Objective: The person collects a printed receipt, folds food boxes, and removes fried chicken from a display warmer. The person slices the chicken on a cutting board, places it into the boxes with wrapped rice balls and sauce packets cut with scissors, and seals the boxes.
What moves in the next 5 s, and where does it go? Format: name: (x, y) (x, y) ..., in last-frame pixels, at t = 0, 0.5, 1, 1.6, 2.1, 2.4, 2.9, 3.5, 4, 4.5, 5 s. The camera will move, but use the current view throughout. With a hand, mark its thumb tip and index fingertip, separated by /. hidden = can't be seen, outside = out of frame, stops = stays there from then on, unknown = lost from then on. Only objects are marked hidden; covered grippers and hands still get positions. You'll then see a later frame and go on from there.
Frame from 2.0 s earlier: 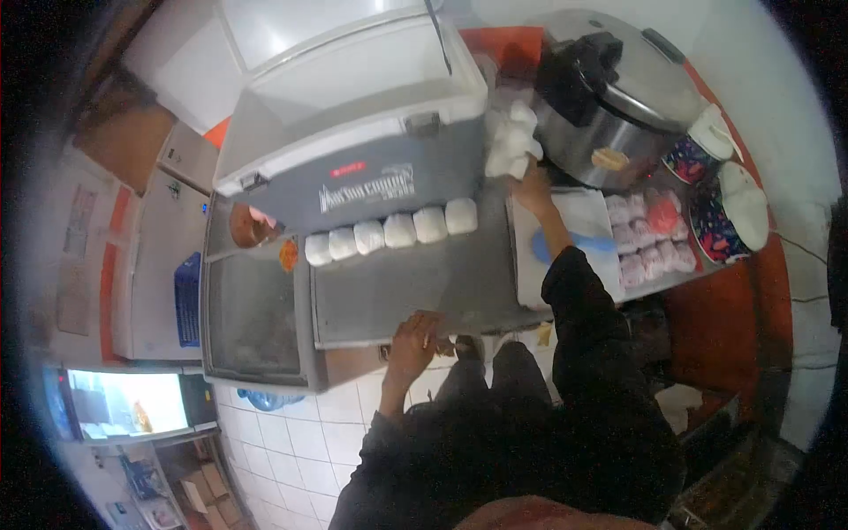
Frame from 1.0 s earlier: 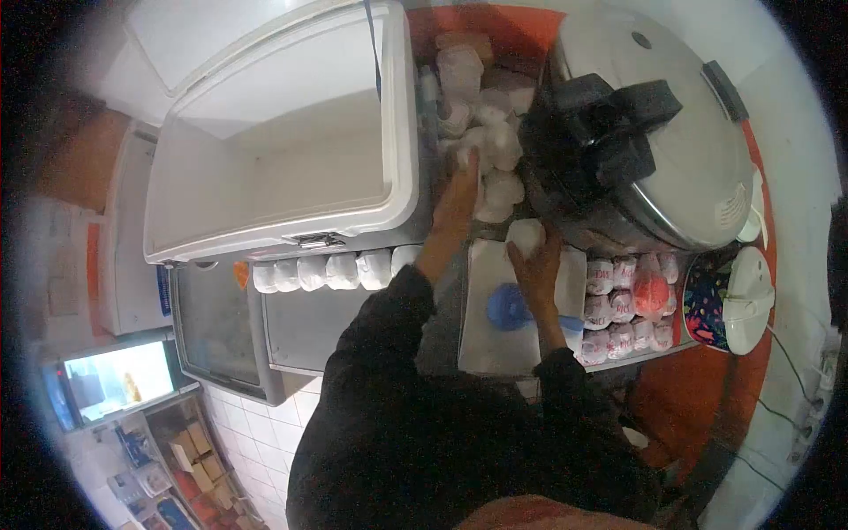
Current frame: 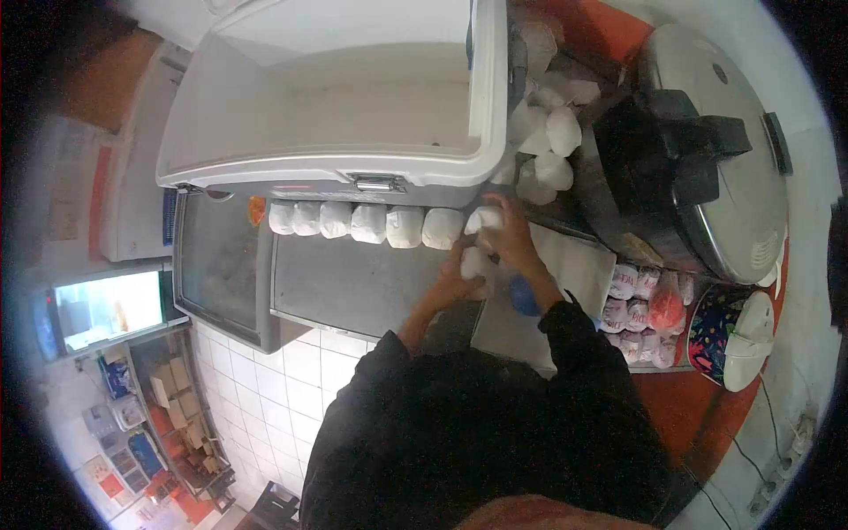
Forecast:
white paper-wrapped rice ball: (476, 265) (459, 281) (430, 340) (369, 331) outside outside outside outside outside outside outside
white paper-wrapped rice ball: (563, 130) (563, 130) (562, 126) (512, 400) outside outside outside outside outside outside outside
white paper-wrapped rice ball: (485, 221) (503, 187) (504, 197) (504, 197) hidden hidden hidden hidden hidden hidden hidden
left hand: (483, 276)/(471, 233) (467, 289)/(450, 253) (416, 327)/(433, 322) (365, 310)/(399, 331) outside outside outside outside outside outside outside
right hand: (477, 233)/(486, 198) (487, 201)/(485, 189) (553, 140)/(560, 108) (486, 402)/(526, 378) outside outside outside outside outside outside outside

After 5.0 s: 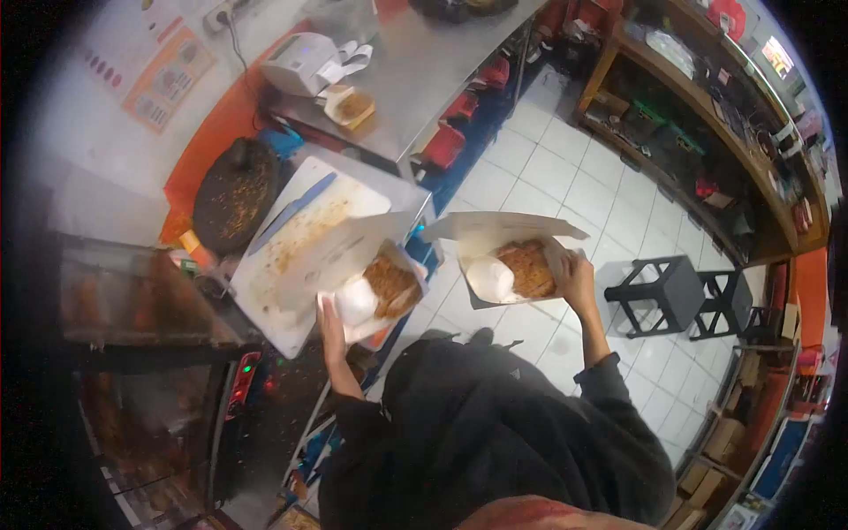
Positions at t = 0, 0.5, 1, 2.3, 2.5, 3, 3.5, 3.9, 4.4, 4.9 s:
white paper-wrapped rice ball: (355, 301) (408, 100) (404, 30) (404, 30) (404, 30) (404, 30) hidden hidden hidden hidden
white paper-wrapped rice ball: (489, 277) (538, 174) (464, 54) (435, 32) (435, 32) (435, 32) hidden hidden hidden hidden
orange takeaway box with chicken: (371, 289) (419, 88) (418, 13) stops
orange takeaway box with chicken: (511, 270) (560, 162) (479, 42) (451, 27) stops
left hand: (320, 304)/(318, 299) (394, 85)/(380, 95) (411, 62)/(397, 67) outside outside outside outside outside outside outside
right hand: (558, 258)/(558, 255) (597, 164)/(597, 169) (502, 34)/(501, 38) (514, 20)/(511, 24) (527, 13)/(524, 16) outside outside outside outside outside

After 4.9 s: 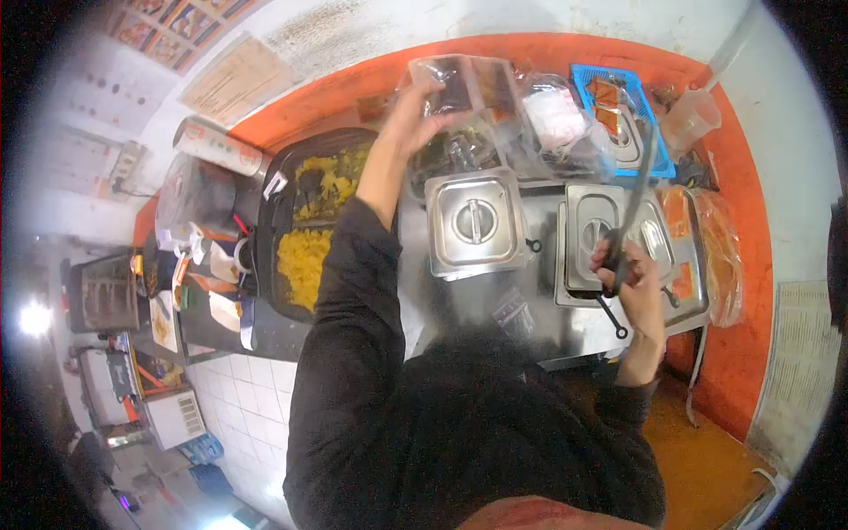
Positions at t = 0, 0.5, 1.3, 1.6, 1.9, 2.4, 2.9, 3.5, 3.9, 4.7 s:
black-handled scissors: (623, 238) (488, 317) (465, 365) (464, 369) (450, 366) (456, 368) (444, 365) (431, 363) (441, 364) (476, 352)
dark sauce packet: (448, 86) (417, 323) (408, 346) (413, 346) (413, 347) (414, 350) (420, 354) (414, 364) (386, 347) (387, 341)
dark sauce packet: (493, 87) (465, 191) (426, 327) (429, 322) (429, 325) (429, 325) (432, 333) (427, 340) (426, 338) (433, 344)
left hand: (441, 80)/(448, 74) (419, 312)/(414, 289) (413, 341)/(396, 334) (416, 343)/(397, 335) (417, 344)/(401, 337) (418, 347)/(403, 336) (421, 354)/(410, 340) (417, 363)/(410, 349) (399, 353)/(383, 339) (436, 339)/(427, 331)
right hand: (596, 274)/(600, 249) (482, 347)/(489, 333) (473, 375)/(476, 384) (472, 381)/(485, 389) (455, 375)/(470, 381) (456, 380)/(471, 381) (445, 380)/(460, 381) (433, 379)/(446, 379) (446, 385)/(456, 380) (487, 366)/(502, 371)

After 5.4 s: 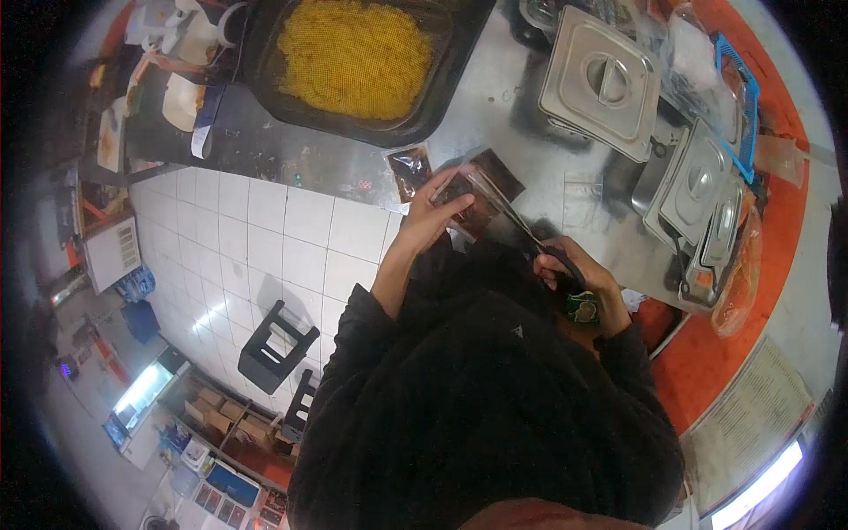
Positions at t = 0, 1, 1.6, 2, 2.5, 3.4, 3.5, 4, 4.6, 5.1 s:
black-handled scissors: (533, 236) (520, 242) (505, 226) (558, 225) outside hidden hidden hidden hidden hidden
dark sauce packet: (411, 172) (411, 172) (411, 172) (411, 172) (411, 172) (396, 185) (390, 189) (184, 150) (171, 105) (179, 100)
dark sauce packet: (466, 204) (469, 211) (479, 221) (475, 217) (456, 194) (283, 142) (265, 138) (192, 125) outside hidden
dark sauce packet: (496, 178) (496, 188) (504, 195) (507, 190) (491, 183) (606, 0) outside hidden hidden hidden
left hand: (470, 199)/(470, 170) (480, 218)/(479, 166) (489, 231)/(494, 179) (486, 216)/(487, 165) (475, 218)/(467, 161) (402, 183)/(389, 166) (392, 187)/(384, 171) (173, 145)/(176, 136) (161, 106)/(164, 102) (174, 100)/(170, 93)
right hand: (536, 259)/(540, 271) (517, 264)/(519, 268) (504, 252)/(509, 257) (554, 251)/(555, 222) outside/(648, 4) (615, 20)/outside outside (200, 129)/(208, 118) outside outside

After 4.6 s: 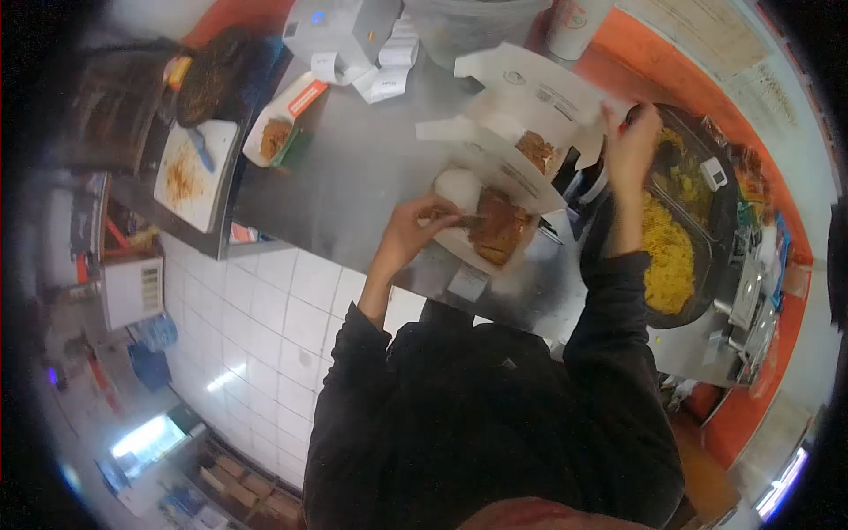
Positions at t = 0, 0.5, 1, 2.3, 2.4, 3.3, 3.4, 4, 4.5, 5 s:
orange takeaway box with chicken: (482, 216) (482, 216) (482, 216) (482, 216) (482, 216) (482, 216) (482, 216) (482, 216) (474, 214) (470, 231)
red pen: (620, 141) (630, 144) (479, 327) (486, 319) (482, 319) (484, 322) (486, 323) (617, 238) (613, 136) (613, 136)
left hand: (453, 218)/(453, 211) (456, 211)/(450, 197) (456, 281)/(471, 273) (458, 288)/(465, 261) (457, 288)/(464, 261) (456, 288)/(466, 261) (456, 288)/(465, 261) (483, 171)/(484, 144) (456, 208)/(452, 159) (425, 188)/(438, 179)
right hand: (602, 106)/(625, 102) (620, 142)/(624, 143) (487, 306)/(486, 308) (473, 284)/(477, 294) (472, 284)/(476, 294) (471, 289)/(476, 299) (472, 289)/(476, 299) (617, 200)/(614, 208) (540, 226)/(558, 219) (535, 240)/(526, 245)

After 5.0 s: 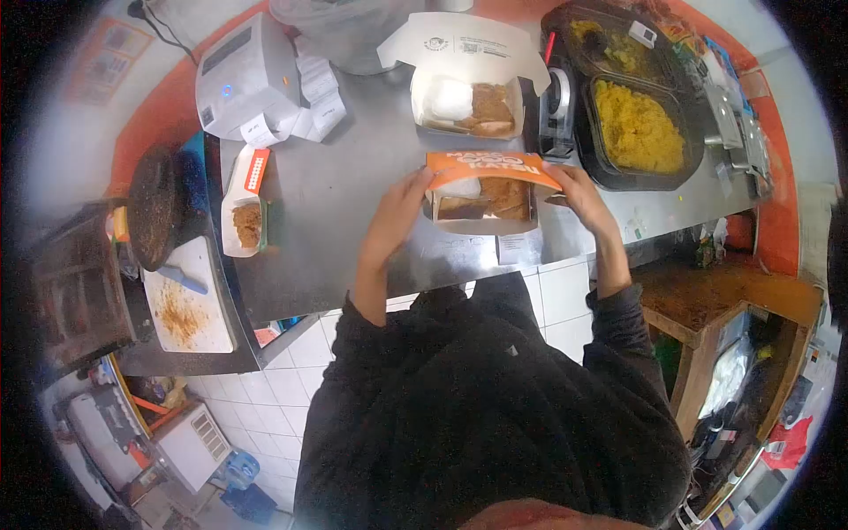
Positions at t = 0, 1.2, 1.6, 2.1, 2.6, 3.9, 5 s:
white paper-wrapped rice ball: (449, 99) (449, 99) (449, 99) (449, 99) (449, 99) (432, 165) (464, 184)
orange takeaway box with chicken: (468, 105) (468, 105) (468, 105) (468, 105) (468, 105) (470, 166) (491, 190)
orange takeaway box with chicken: (484, 196) (490, 184) (493, 184) (492, 184) (489, 180) (459, 223) hidden
left hand: (427, 178)/(430, 166) (476, 223)/(494, 178) (476, 221)/(493, 178) (478, 219)/(492, 175) (470, 197)/(480, 156) (424, 84)/(413, 65) (432, 177)/(434, 181)
right hand: (545, 168)/(538, 179) (523, 210)/(510, 190) (568, 136)/(559, 139) (516, 212)/(512, 202) (506, 203)/(506, 181) (475, 168)/(477, 154) (548, 140)/(541, 145)

